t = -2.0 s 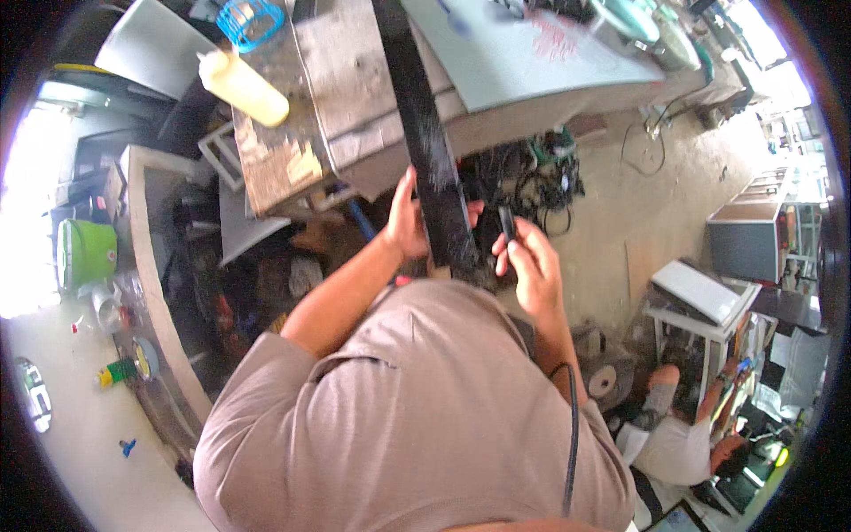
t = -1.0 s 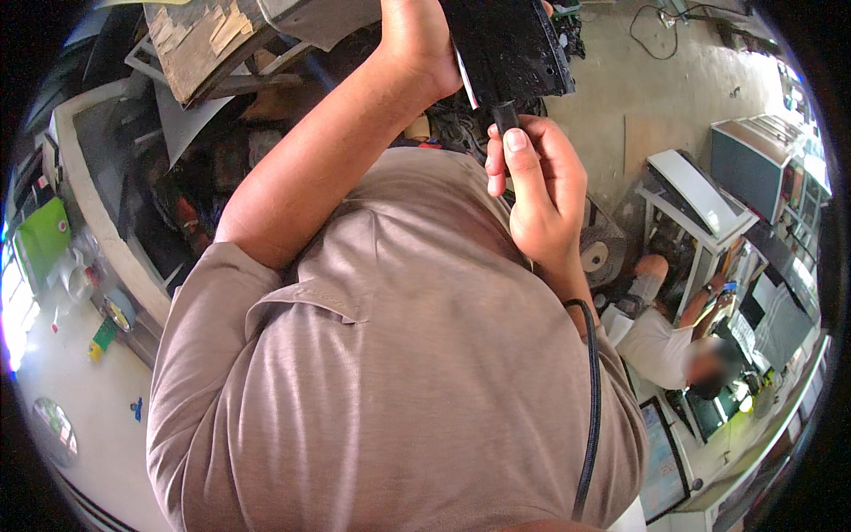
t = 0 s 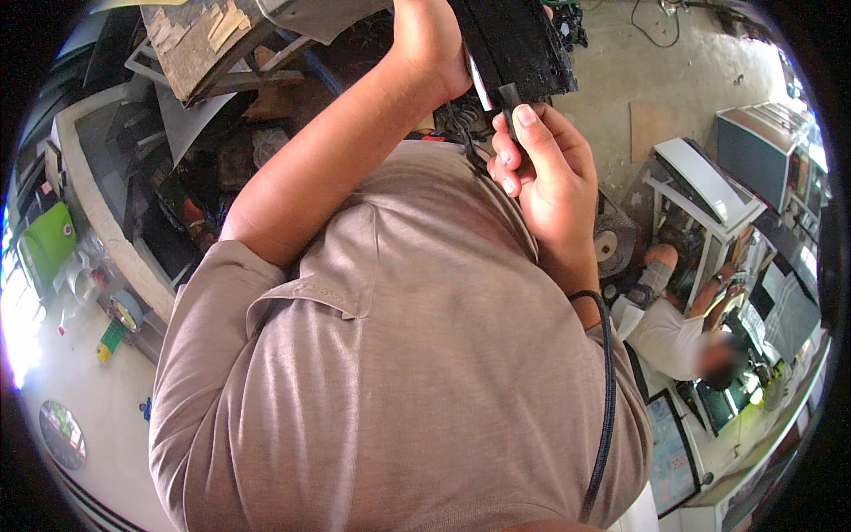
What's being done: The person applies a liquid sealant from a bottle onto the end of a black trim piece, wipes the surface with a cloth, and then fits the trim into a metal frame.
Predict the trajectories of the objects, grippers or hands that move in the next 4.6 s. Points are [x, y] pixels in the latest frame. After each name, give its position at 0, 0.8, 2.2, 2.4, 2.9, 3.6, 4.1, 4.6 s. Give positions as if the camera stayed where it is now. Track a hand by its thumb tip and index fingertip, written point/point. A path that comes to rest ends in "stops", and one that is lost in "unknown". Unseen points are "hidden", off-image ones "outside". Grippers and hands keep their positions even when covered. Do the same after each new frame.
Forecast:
long black metal frame rail: [512, 43] [513, 53] [509, 62] [503, 59] [498, 47] [494, 31] [469, 11] [491, 16]
black rubber trim strip: [512, 106] [515, 126] [504, 126] [503, 128] [492, 117] [475, 80] [456, 66] [463, 56]
right hand: [522, 108]/[499, 127] [526, 133]/[506, 149] [519, 122]/[495, 138] [509, 117]/[488, 130] [504, 144]/[496, 147] [494, 117]/[475, 152] [489, 137]/[482, 157] [489, 114]/[480, 147]

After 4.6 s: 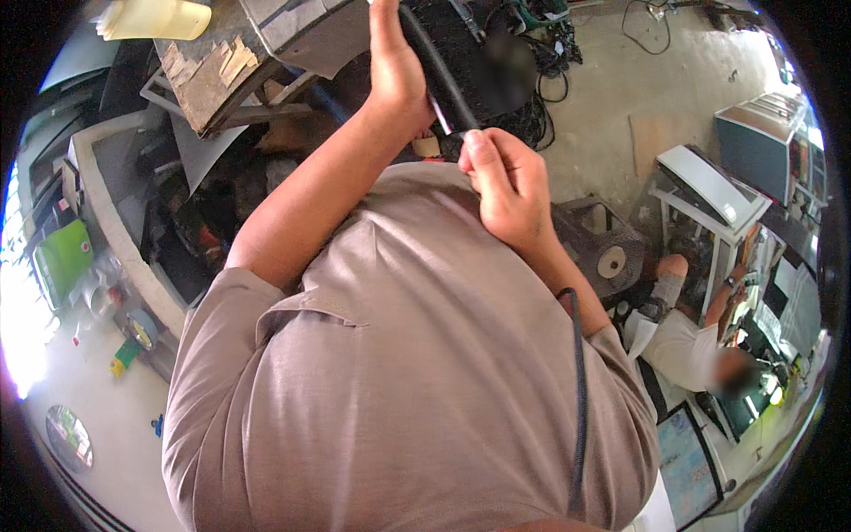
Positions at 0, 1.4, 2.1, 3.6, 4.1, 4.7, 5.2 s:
long black metal frame rail: [465, 47] outside outside outside hidden hidden outside
black rubber trim strip: [445, 86] [368, 101] [334, 84] outside [373, 86] [367, 16] [341, 60]
left hand: outside/[469, 6] [280, 13]/[375, 24] [249, 26]/[334, 42] outside [324, 10]/[401, 34] [320, 103]/[344, 84] [323, 120]/[329, 120]
right hand: [472, 138]/[468, 170] [366, 135]/[374, 157] [324, 144]/[332, 167] [306, 12]/[322, 40] outside unknown

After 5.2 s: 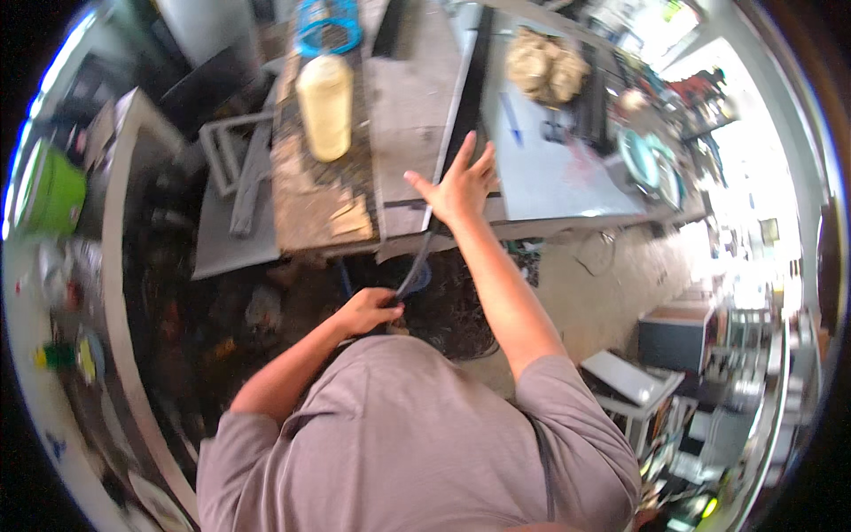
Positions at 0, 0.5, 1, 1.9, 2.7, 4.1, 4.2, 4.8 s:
long black metal frame rail: [468, 106] [453, 165] [453, 165] [453, 165] [500, 91] [495, 190] [495, 190] [458, 187]
black rubber trim strip: [418, 263] [408, 279] [412, 272] [432, 218] [466, 247] [466, 247] [466, 247] [459, 307]
yellow squeeze bottle: [326, 106] [326, 101] [552, 277] [529, 299] [557, 344] [545, 189] [530, 187] [530, 187]
left hand: [402, 311]/[398, 309] [397, 303]/[398, 302] [399, 308]/[392, 303] [435, 224]/[419, 228] [449, 155]/[433, 150] [436, 248]/[418, 209] [438, 194]/[419, 151] [438, 179]/[427, 145]
right hand: [413, 176]/[479, 135] [310, 130]/[340, 91] [509, 304]/[540, 270] [506, 323]/[527, 278] [509, 365]/[542, 333] [535, 168]/[563, 174] [472, 216]/[477, 225] [464, 367]/[471, 373]

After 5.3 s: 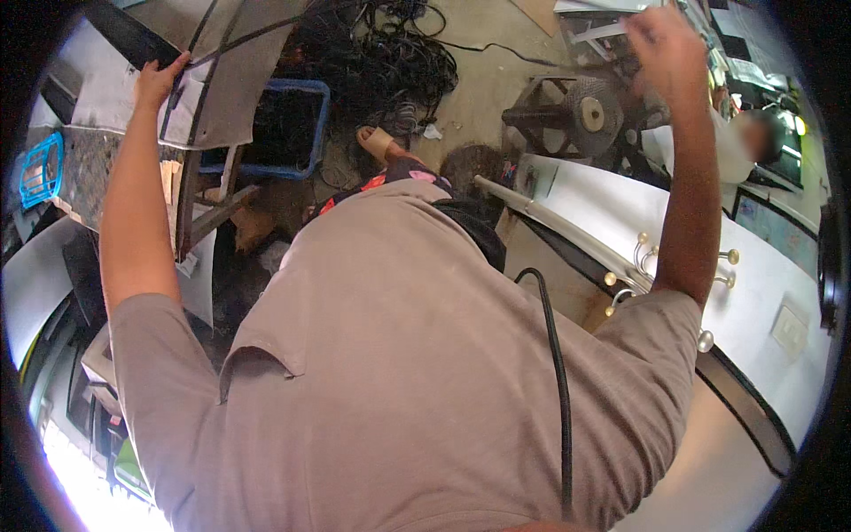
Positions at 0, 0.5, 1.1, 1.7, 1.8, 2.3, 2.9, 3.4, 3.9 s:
long black metal frame rail: [130, 35] [127, 44] [149, 50] [133, 57] [137, 54] [131, 55] [145, 58] stops
black rubber trim strip: [273, 29] [386, 66] [360, 106] [450, 6] [453, 16] [352, 191] [310, 226] [271, 138] [293, 121]
left hand: [186, 57]/[157, 62] [186, 57]/[153, 67] [199, 47]/[168, 61] [188, 54]/[161, 71] [193, 48]/[164, 65] [185, 43]/[160, 53] [320, 140]/[328, 137] [300, 114]/[302, 116] [329, 144]/[336, 144]
right hand: [632, 25]/[642, 17] [566, 104]/[572, 100] [542, 203]/[533, 193] [725, 90]/[724, 71] [727, 127]/[725, 107] [534, 347]/[539, 345] [446, 281]/[448, 271] [472, 159]/[460, 143] outside

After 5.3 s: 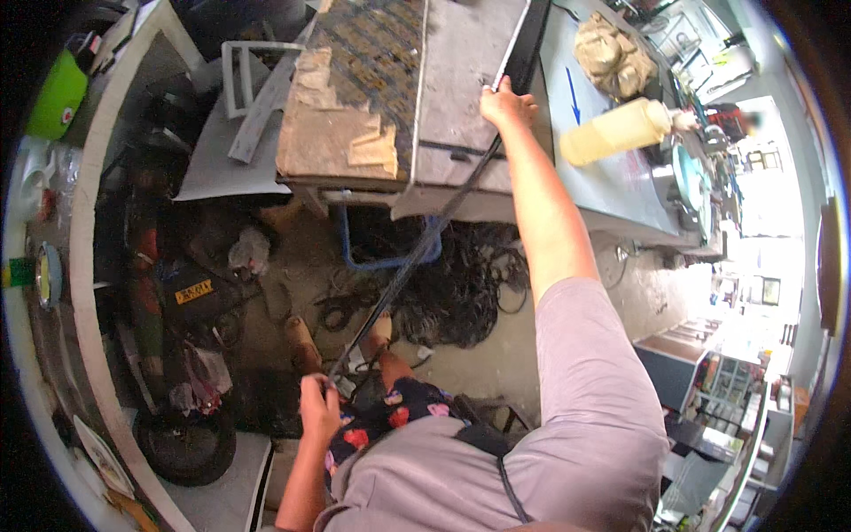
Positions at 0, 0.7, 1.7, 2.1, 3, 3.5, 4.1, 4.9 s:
long black metal frame rail: [527, 37] [514, 78] stops
black rubber trim strip: [412, 259] [432, 277] [431, 288] [434, 298] [423, 318] stops
yellow squeeze bottle: [617, 132] [617, 132] [585, 158] [542, 195] [533, 183] stops
left hand: [334, 390]/[326, 381] [404, 376]/[410, 389] [407, 412]/[403, 387] [402, 428]/[397, 404] [389, 446]/[389, 420] [392, 452]/[394, 429] [388, 451]/[384, 424] [383, 450]/[382, 427]
right hand: [486, 87]/[506, 75] [450, 221]/[459, 224] [569, 161]/[599, 138] [530, 196]/[560, 157] [522, 190]/[549, 147] [522, 187]/[545, 147] [524, 191]/[544, 152] [518, 193]/[539, 165]

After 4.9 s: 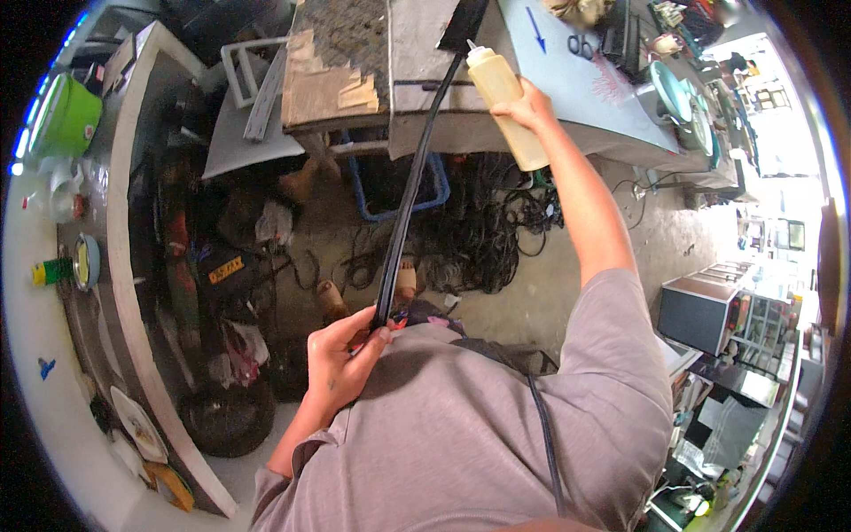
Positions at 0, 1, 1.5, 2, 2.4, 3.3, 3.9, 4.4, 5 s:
long black metal frame rail: [464, 21] [464, 21] [464, 21] [459, 47] [461, 45] hidden hidden hidden hidden
black rubber trim strip: [406, 213] [407, 170] [429, 112] [434, 96] stops
yellow squeeze bottle: [507, 106] [581, 42] stops
left hand: [379, 336]/[377, 313] [368, 278]/[357, 276] [393, 151]/[406, 144] [460, 56]/[436, 32] [467, 53]/[437, 28] [471, 58]/[436, 25] [473, 57]/[440, 31] [470, 56]/[442, 33] [470, 57]/[439, 22]
right hand: [492, 112]/[510, 87] [527, 73]/[558, 71] [464, 82]/[461, 57] [456, 89]/[448, 70] [447, 107]/[438, 92] [454, 102]/[450, 85] [435, 152]/[425, 135] [458, 89]/[450, 66] [438, 130]/[431, 115]

